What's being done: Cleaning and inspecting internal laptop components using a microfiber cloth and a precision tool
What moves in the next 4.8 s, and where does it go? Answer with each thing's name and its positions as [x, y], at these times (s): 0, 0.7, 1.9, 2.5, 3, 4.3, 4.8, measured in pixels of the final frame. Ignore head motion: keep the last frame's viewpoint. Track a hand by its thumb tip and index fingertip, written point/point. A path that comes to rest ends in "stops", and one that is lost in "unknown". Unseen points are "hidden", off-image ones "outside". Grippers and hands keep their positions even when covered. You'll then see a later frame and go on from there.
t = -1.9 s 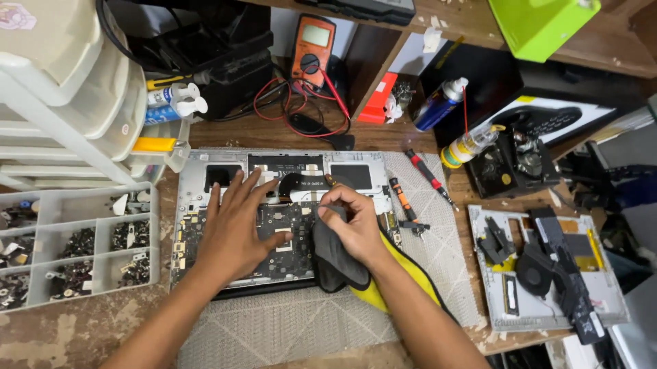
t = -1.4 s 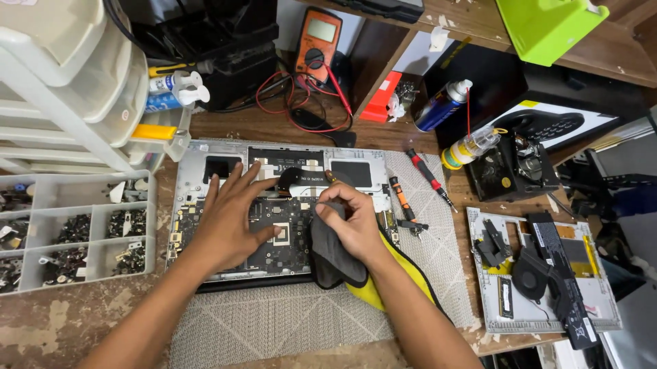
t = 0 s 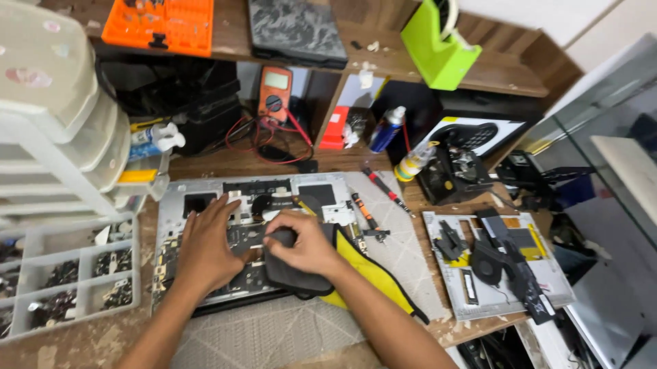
left hand: [261, 253]/[241, 203] [263, 247]/[238, 206] [258, 254]/[247, 208] [253, 250]/[248, 208] [252, 243]/[246, 209] [257, 253]/[247, 216] [254, 248]/[250, 221]
right hand: [265, 240]/[266, 233] [264, 245]/[262, 241] [261, 247]/[261, 238] [264, 247]/[263, 240] [264, 248]/[265, 240] [261, 255]/[264, 247] [264, 244]/[266, 236]

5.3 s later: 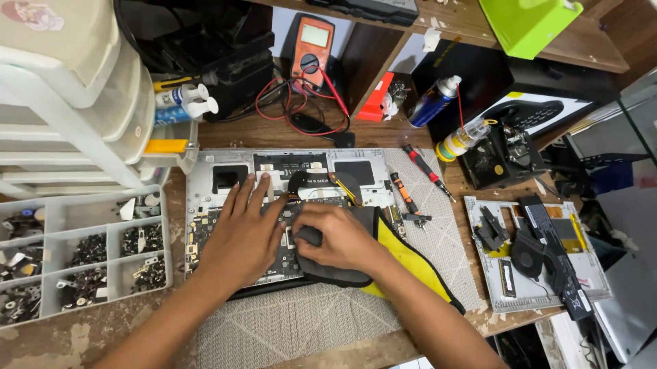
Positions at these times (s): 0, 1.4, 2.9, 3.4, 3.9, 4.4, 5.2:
right hand: [297, 240]/[295, 234] [298, 226]/[297, 220] [297, 239]/[294, 232] [295, 242]/[293, 232] [297, 244]/[294, 236] [298, 231]/[295, 223] [322, 215]/[322, 215]

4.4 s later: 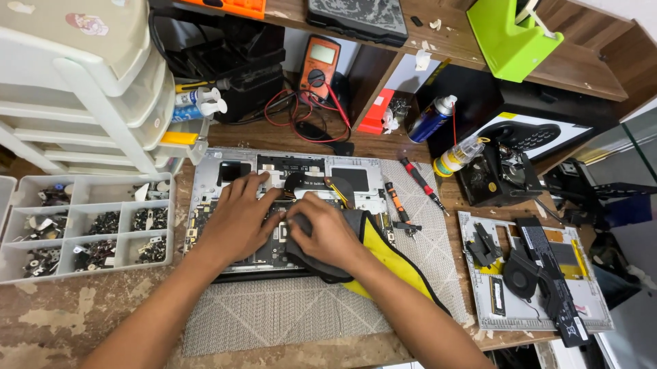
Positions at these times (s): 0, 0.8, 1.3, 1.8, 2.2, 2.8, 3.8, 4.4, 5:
yellow and gray microfiber cloth: [368, 250] [360, 259] [361, 256] [405, 255] [430, 257] [442, 243] stops
small yellow-handled brush: [338, 192] [338, 192] [338, 192] [338, 192] [338, 192] [346, 202] [348, 210] [350, 207] [349, 205]
left hand: [279, 214]/[279, 197] [287, 225]/[279, 197] [290, 234]/[280, 196] [289, 225]/[279, 195] [304, 234]/[297, 201] [303, 234]/[305, 205] stops
right hand: [290, 226]/[288, 218] [313, 212]/[312, 212] [304, 217]/[303, 214] [404, 219]/[404, 219] [435, 239]/[440, 229] [348, 217]/[352, 196] [348, 209]/[357, 213] [351, 209]/[362, 212] [350, 206]/[361, 208]

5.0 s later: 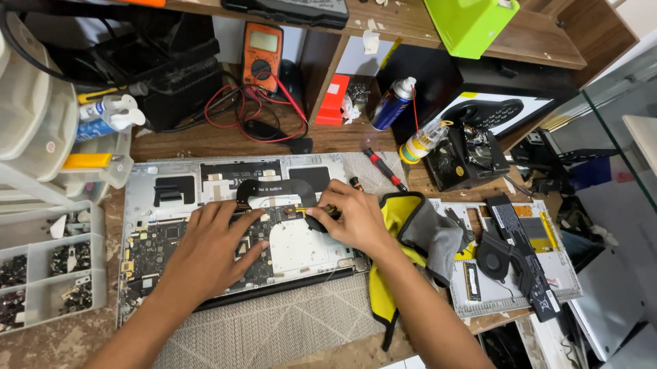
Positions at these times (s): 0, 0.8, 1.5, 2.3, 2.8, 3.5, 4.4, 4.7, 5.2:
small yellow-handled brush: [309, 210] [322, 202] [311, 204] [305, 206] [306, 213] [308, 203] [303, 257] stops
left hand: [261, 245]/[260, 215] [274, 227]/[276, 209] [273, 228]/[273, 208] [273, 229]/[273, 205] [273, 229]/[270, 197] [277, 229]/[268, 190] [273, 231]/[285, 211] [272, 230]/[283, 218] [274, 230]/[281, 211]
right hand: [310, 212]/[322, 213] [318, 201]/[332, 204] [312, 206]/[327, 207] [308, 210]/[324, 210] [307, 215]/[325, 215] [309, 202]/[326, 206] [292, 235]/[296, 241] [288, 236]/[295, 240] [293, 232]/[297, 232]

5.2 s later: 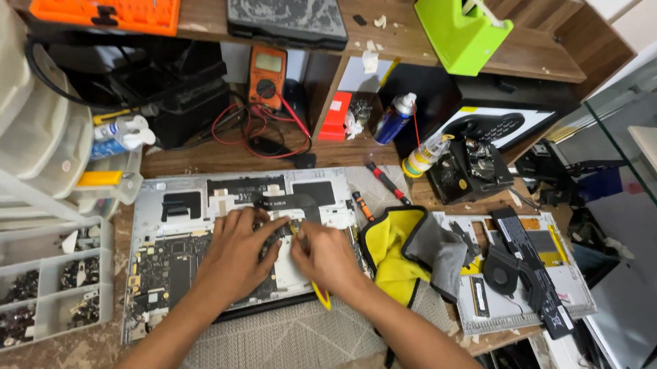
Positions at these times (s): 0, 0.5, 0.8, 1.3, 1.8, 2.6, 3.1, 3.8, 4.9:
small yellow-handled brush: [309, 269] [309, 272] [307, 257] [324, 201] [313, 221] [319, 217] [313, 225] [312, 226] [305, 237]
left hand: [277, 243]/[284, 224] [278, 242]/[279, 216] [278, 242]/[279, 215] [276, 243]/[280, 224] [275, 243]/[280, 220] [276, 243]/[276, 217] [272, 242]/[271, 206] [272, 245]/[271, 206] [250, 239]/[272, 206]
right hand: [296, 245]/[300, 245] [291, 248]/[295, 249] [295, 233]/[300, 234] [328, 204]/[320, 205] [315, 223]/[318, 227] [323, 219]/[326, 223] [315, 230]/[320, 230] [314, 231]/[322, 232] [305, 242]/[308, 243]

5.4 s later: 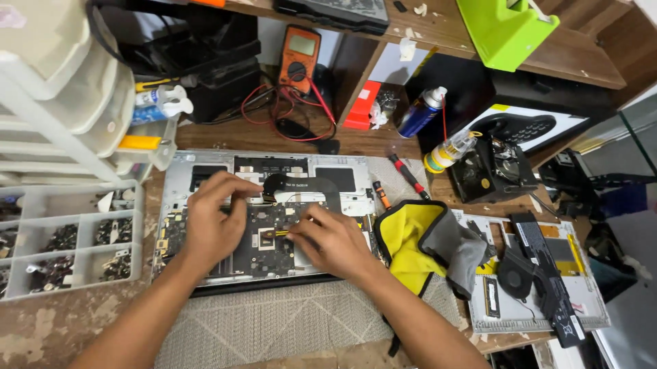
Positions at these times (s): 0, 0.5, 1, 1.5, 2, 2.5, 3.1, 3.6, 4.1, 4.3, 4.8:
small yellow-handled brush: [287, 234] [283, 241] [334, 204] [325, 213] [283, 232] [287, 230] [280, 234] [281, 240] [288, 239] [284, 241] [280, 242]
left hand: [240, 194]/[263, 191] [244, 196]/[264, 199] [247, 206]/[258, 186] [265, 242]/[260, 175] [249, 245]/[252, 172] [242, 235]/[248, 169] [244, 226]/[246, 166] [244, 226]/[246, 167] [245, 227]/[246, 167] [243, 225]/[246, 168] [238, 224]/[244, 172]
right hand: [293, 233]/[295, 236] [286, 245]/[290, 247] [332, 203]/[335, 206] [321, 212]/[325, 213] [298, 239]/[290, 242] [302, 235]/[294, 239] [296, 238]/[285, 244] [297, 244]/[289, 250] [305, 243]/[298, 246] [298, 245]/[293, 246] [284, 245]/[287, 246]

